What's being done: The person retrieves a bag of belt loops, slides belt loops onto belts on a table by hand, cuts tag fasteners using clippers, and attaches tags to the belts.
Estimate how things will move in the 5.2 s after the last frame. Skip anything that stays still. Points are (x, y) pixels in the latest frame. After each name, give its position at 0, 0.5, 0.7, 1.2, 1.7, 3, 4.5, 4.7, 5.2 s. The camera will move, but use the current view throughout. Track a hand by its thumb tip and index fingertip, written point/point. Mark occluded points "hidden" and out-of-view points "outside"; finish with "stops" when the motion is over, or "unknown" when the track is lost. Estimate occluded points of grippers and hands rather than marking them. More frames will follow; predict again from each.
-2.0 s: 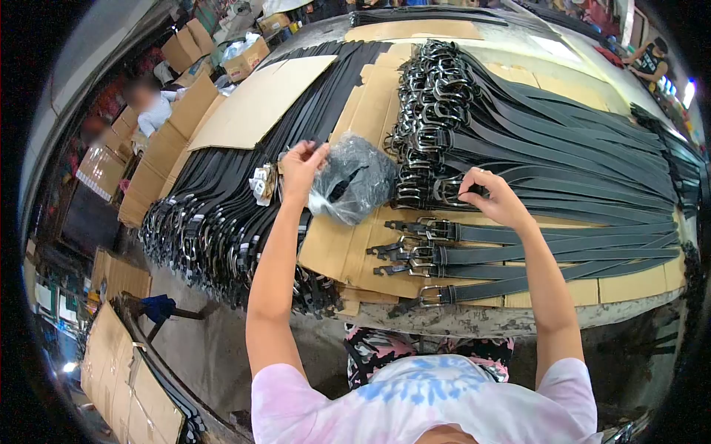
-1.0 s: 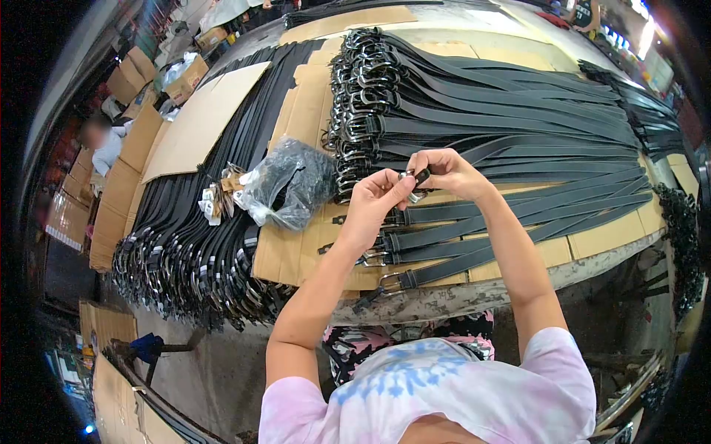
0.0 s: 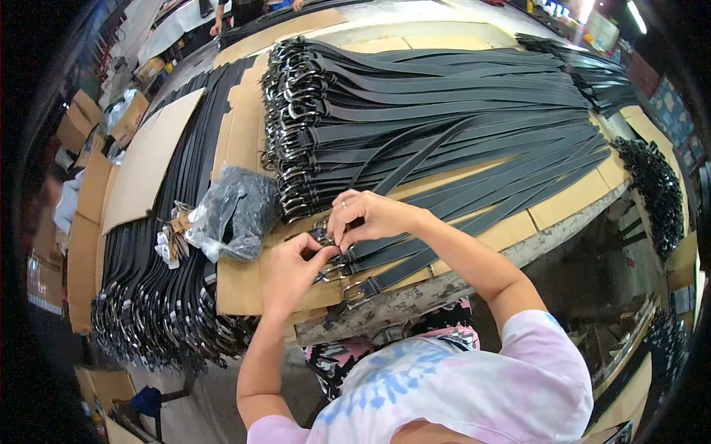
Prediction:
black belt with silver buckle: (428, 150) (431, 153) (432, 156) (427, 155) (454, 160) (456, 188) hidden hidden hidden
black belt with silver buckle: hidden hidden hidden hidden hidden (430, 152) (472, 128) (461, 128) (447, 137)
small black plastic belt hanger: (330, 246) (318, 251) (319, 250) (311, 240) (229, 268) (294, 240) hidden hidden hidden
small black plastic belt hanger: hidden hidden hidden hidden hidden (232, 209) (348, 176) (345, 199) (343, 213)
left hand: (331, 249)/(321, 254) (323, 257)/(320, 250) (322, 256)/(320, 248) (307, 243)/(305, 241) (222, 269)/(226, 274) (231, 232)/(229, 226) (349, 197)/(356, 189) (344, 197)/(353, 191) (342, 217)/(341, 225)
right hand: (345, 249)/(339, 245) (334, 255)/(338, 242) (335, 253)/(339, 244) (356, 234)/(365, 224) (592, 91)/(580, 85) (366, 195)/(353, 189) (366, 175)/(368, 167) (361, 189)/(366, 183) (358, 219)/(352, 207)

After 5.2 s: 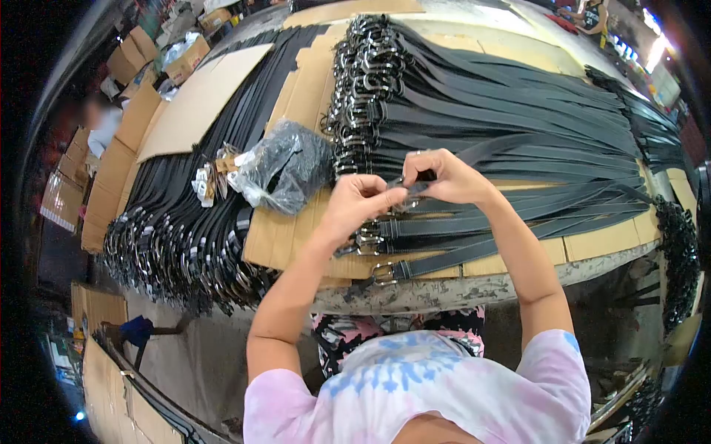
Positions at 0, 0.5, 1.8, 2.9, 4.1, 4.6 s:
black belt with silver buckle: (509, 145) (497, 152) (485, 173) (483, 202) hidden hidden
small black plastic belt hanger: (402, 189) (366, 213) (262, 223) (331, 205) hidden hidden
bunch of brown and white tags: (216, 175) (216, 175) (216, 175) (218, 174) (329, 218) (353, 227)
left hand: (400, 192)/(397, 200) (370, 214)/(362, 212) (255, 225)/(257, 225) (245, 181)/(246, 181) (292, 173)/(299, 155) (336, 201)/(338, 194)
right hand: (414, 198)/(411, 186) (384, 222)/(381, 218) (648, 129)/(639, 115) (580, 179)/(583, 169) (331, 175)/(325, 166) (327, 166)/(331, 173)

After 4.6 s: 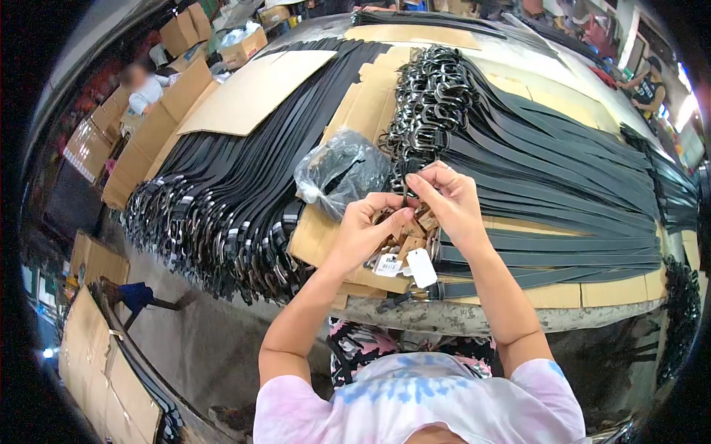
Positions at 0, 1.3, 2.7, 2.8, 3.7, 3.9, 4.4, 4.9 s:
bunch of brown and white tags: (404, 242) (200, 305) (109, 305) (109, 301) (90, 239) (86, 223) (86, 202) (90, 193)
left hand: (410, 213)/(410, 207) (156, 273)/(162, 284) (116, 310)/(118, 307) (114, 306)/(117, 304) (94, 242)/(95, 241) (89, 227)/(89, 226) (88, 207)/(87, 206) (90, 197)/(89, 197)
right hand: (412, 179)/(411, 186) (222, 200)/(216, 179) (110, 248)/(112, 247) (111, 252)/(113, 251) (79, 212)/(79, 212) (89, 171)/(89, 170) (127, 171)/(129, 159) (125, 169)/(125, 170)

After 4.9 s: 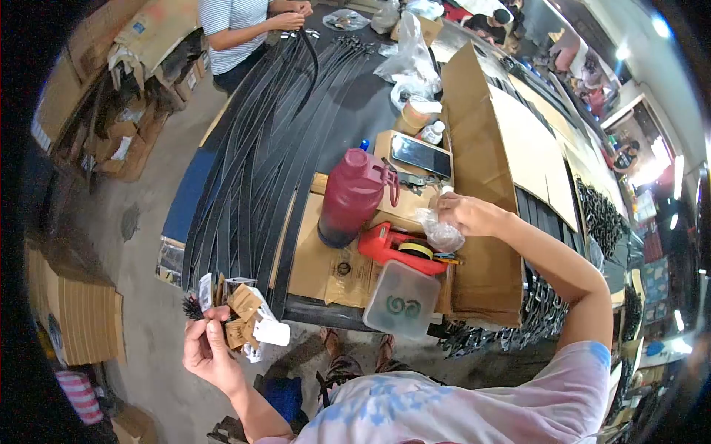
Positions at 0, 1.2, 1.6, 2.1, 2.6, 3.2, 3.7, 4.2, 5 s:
bunch of brown and white tags: (242, 315) (192, 286) (184, 333) (182, 324) (153, 256) (164, 237) (165, 236) (167, 230) (206, 261)
small knotted white plastic bag: (442, 225) (437, 207) stops
left hand: (217, 321)/(212, 317) (172, 297)/(169, 290) (156, 340)/(153, 336) (152, 318)/(150, 316) (136, 261)/(132, 260) (131, 237)/(134, 239) (128, 232)/(132, 233) (134, 229)/(137, 235) (155, 251)/(154, 255)
right hand: (453, 222)/(442, 220) (479, 251)/(442, 232) (474, 257)/(456, 249) (432, 95)/(428, 86) (375, 37)/(373, 45) (319, 67)/(347, 73) (326, 58)/(332, 72) (343, 47)/(327, 65) (447, 260)/(450, 262)

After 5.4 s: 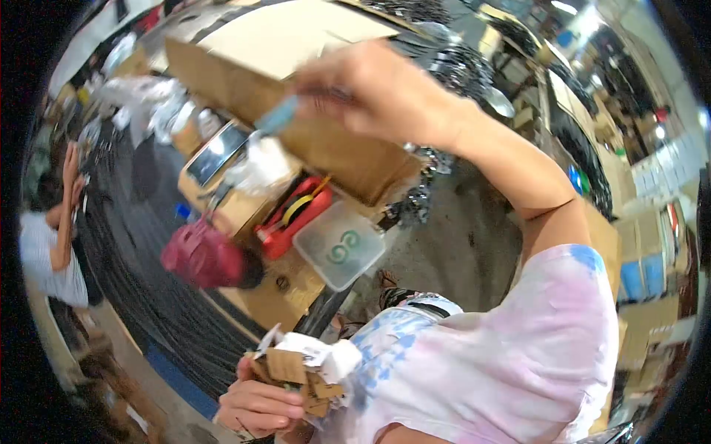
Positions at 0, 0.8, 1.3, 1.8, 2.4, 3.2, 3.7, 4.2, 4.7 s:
bunch of brown and white tags: (300, 366) (542, 161) (530, 130) (522, 87) (519, 58) (494, 41) (489, 38) stops
blue-handled clippers: (278, 113) (581, 142) (535, 127) (516, 93) (515, 57) (493, 33) (489, 32) stops
left hand: (269, 417)/(284, 419) (535, 156)/(538, 158) (525, 124)/(525, 127) (520, 86)/(521, 87) (516, 55)/(516, 57) (486, 35)/(484, 34) (483, 33)/(480, 32) stops
right hand: (309, 105)/(316, 100) (584, 145)/(579, 132) (539, 131)/(533, 121) (515, 93)/(513, 90) (511, 57)/(512, 53) (494, 36)/(492, 30) (489, 35)/(488, 29) stops

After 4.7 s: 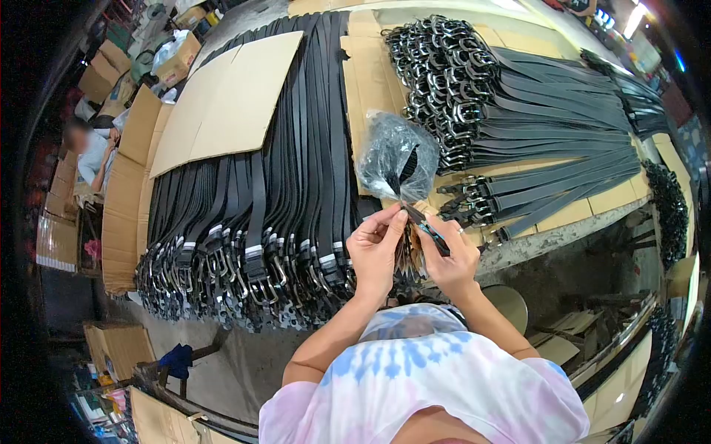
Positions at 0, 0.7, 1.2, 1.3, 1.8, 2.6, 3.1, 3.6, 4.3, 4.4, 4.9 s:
bunch of brown and white tags: (408, 246) (403, 244) (404, 243) (403, 241) (409, 239) (402, 243) (401, 248) (411, 258) (381, 268) (365, 274) (320, 346)
blue-handled clippers: (425, 226) (421, 224) (423, 222) (420, 220) (472, 200) (422, 222) (419, 221) (493, 180) (322, 157) (318, 167) (302, 207)
left hand: (402, 216)/(401, 205) (395, 209)/(395, 199) (398, 210)/(396, 197) (397, 210)/(395, 198) (390, 213)/(394, 200) (392, 210)/(391, 196) (395, 212)/(394, 200) (401, 232)/(401, 223) (383, 269)/(383, 264) (369, 278)/(368, 269) (298, 325)/(296, 312)
right hand: (424, 233)/(431, 216) (417, 230)/(425, 213) (419, 230)/(427, 211) (415, 231)/(424, 211) (457, 202)/(470, 177) (422, 230)/(424, 208) (416, 226)/(422, 208) (482, 177)/(496, 162) (322, 167)/(327, 150) (318, 174)/(322, 150) (333, 211)/(345, 210)

